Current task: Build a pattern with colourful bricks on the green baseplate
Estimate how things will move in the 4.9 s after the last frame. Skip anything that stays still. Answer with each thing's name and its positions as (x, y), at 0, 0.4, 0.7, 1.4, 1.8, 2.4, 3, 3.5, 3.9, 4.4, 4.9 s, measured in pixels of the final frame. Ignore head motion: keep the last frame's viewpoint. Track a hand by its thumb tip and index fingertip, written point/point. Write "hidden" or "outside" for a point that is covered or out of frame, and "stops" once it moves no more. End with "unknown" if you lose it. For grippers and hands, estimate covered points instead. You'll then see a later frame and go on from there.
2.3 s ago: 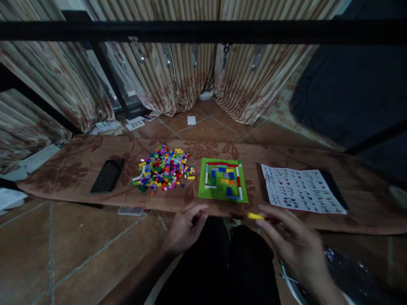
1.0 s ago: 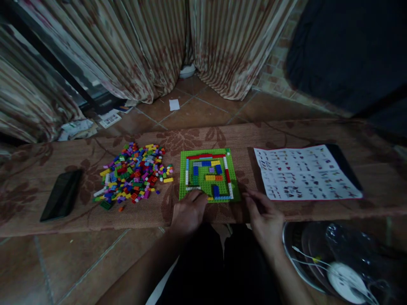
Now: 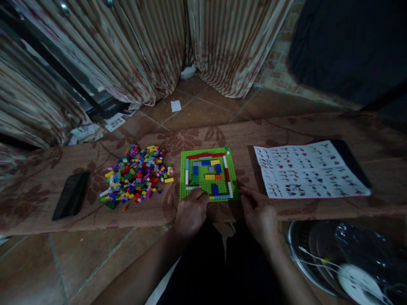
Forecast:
left hand: (206, 201)/(209, 204) (205, 203)/(208, 204) (204, 204)/(209, 206) (203, 203)/(207, 202) (191, 204)/(194, 195) (171, 178)/(175, 173) (191, 183)/(197, 181) (204, 200)/(207, 196) (206, 201)/(209, 196) (160, 213)/(166, 208) (90, 205)/(99, 197)
right hand: (244, 196)/(240, 189) (243, 195)/(240, 189) (243, 194)/(239, 188) (243, 194)/(241, 189) (237, 191)/(233, 183) (229, 173)/(227, 171) (223, 184)/(220, 183) (226, 188)/(220, 188) (227, 187)/(221, 186) (201, 220)/(195, 214) (158, 210)/(154, 212)

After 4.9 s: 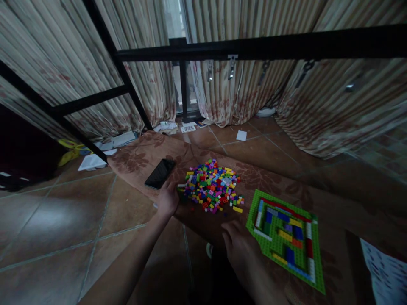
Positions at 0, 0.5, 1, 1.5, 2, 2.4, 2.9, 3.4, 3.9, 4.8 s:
long yellow brick: (238, 209) (231, 207) (211, 214) (280, 238) (267, 249) stops
left hand: (176, 188)/(180, 184) (182, 183)/(185, 178) (183, 180)/(184, 178) (185, 179)/(185, 175) stops
right hand: (230, 231)/(222, 228) (239, 209)/(232, 208) (214, 218)/(214, 219) (279, 244)/(275, 233) (275, 253)/(266, 248) (274, 252)/(266, 247) (269, 248)/(263, 249) (267, 247)/(263, 253) (267, 245)/(264, 257) (206, 304)/outside

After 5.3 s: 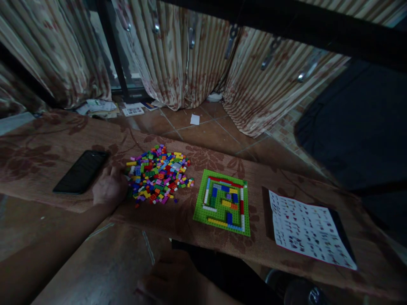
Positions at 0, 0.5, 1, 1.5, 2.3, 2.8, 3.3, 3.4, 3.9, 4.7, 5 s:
small pink brick: (165, 200) (165, 200) (160, 199) (164, 197) (211, 191) (205, 214) (202, 219) (202, 219) (202, 220) hidden hidden
right hand: (132, 299)/(146, 294) (170, 225)/(165, 227) (160, 205)/(161, 203) (165, 202)/(159, 192) (210, 195)/(208, 189) (208, 215)/(204, 208) (205, 219)/(200, 219) (205, 220)/(200, 219) (205, 219)/(202, 222) (203, 218)/(204, 227) (202, 219)/(202, 227)

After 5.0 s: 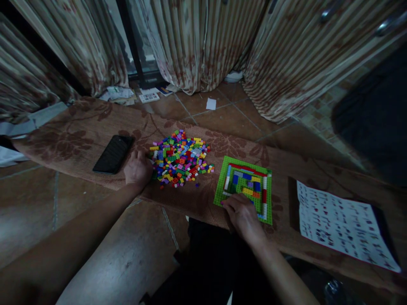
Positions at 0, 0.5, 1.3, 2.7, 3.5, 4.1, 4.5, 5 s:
small green brick: hidden hidden hidden (188, 179) (214, 206) (228, 219) (222, 208) (217, 198)
left hand: (147, 158)/(147, 154) (147, 158)/(147, 154) (147, 158)/(147, 153) (146, 159)/(147, 154) (143, 155)/(145, 153) (219, 218)/(230, 208) (224, 218)/(234, 211) (215, 198)/(219, 190)
right hand: (224, 203)/(223, 209) (209, 219)/(206, 223) (195, 208)/(192, 212) (190, 180)/(188, 172) (218, 208)/(209, 202) (232, 226)/(227, 222) (236, 222)/(232, 215) (245, 216)/(239, 212)

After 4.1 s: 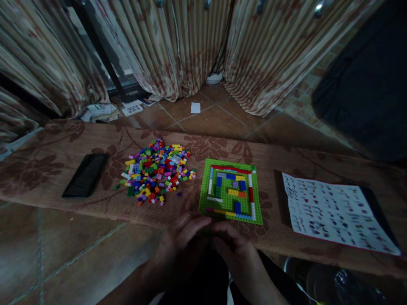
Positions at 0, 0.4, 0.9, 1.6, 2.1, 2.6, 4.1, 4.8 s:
small green brick: (207, 231) (203, 219) (199, 208) (199, 207) stops
left hand: (197, 233)/(207, 220) (204, 231)/(214, 221) (197, 208)/(200, 199) (194, 214)/(202, 201) (197, 213)/(204, 201) stops
right hand: (212, 238)/(209, 234) (218, 232)/(215, 225) (227, 224)/(223, 220) (228, 225)/(223, 222) (227, 226)/(221, 223) (226, 226)/(219, 224) (223, 225)/(217, 223) (223, 224)/(216, 222)

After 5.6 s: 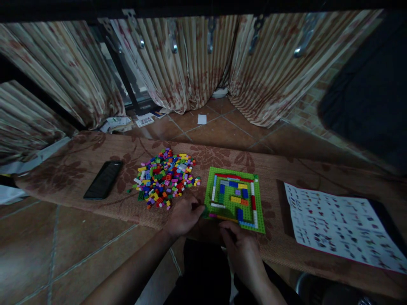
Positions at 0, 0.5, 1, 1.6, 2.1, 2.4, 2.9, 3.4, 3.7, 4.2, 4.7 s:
small green brick: (205, 213) (206, 212) (206, 212) (206, 210) (205, 209) (204, 208) (205, 208) (204, 208) (196, 191) (135, 111) (166, 269)
left hand: (202, 206)/(200, 210) (204, 208)/(202, 213) (205, 208)/(202, 215) (207, 210)/(202, 213) (207, 214)/(200, 211) (207, 214)/(200, 211) (201, 212)/(201, 211) (201, 211)/(201, 212) (197, 194)/(198, 198) (142, 128)/(141, 131) (168, 280)/(170, 274)
right hand: (225, 229)/(217, 227) (224, 228)/(216, 226) (224, 229)/(216, 228) (228, 226)/(222, 223) (218, 232)/(210, 231) (215, 232)/(208, 234) (218, 232)/(208, 230) (219, 230)/(210, 228) (254, 203)/(251, 195) unknown

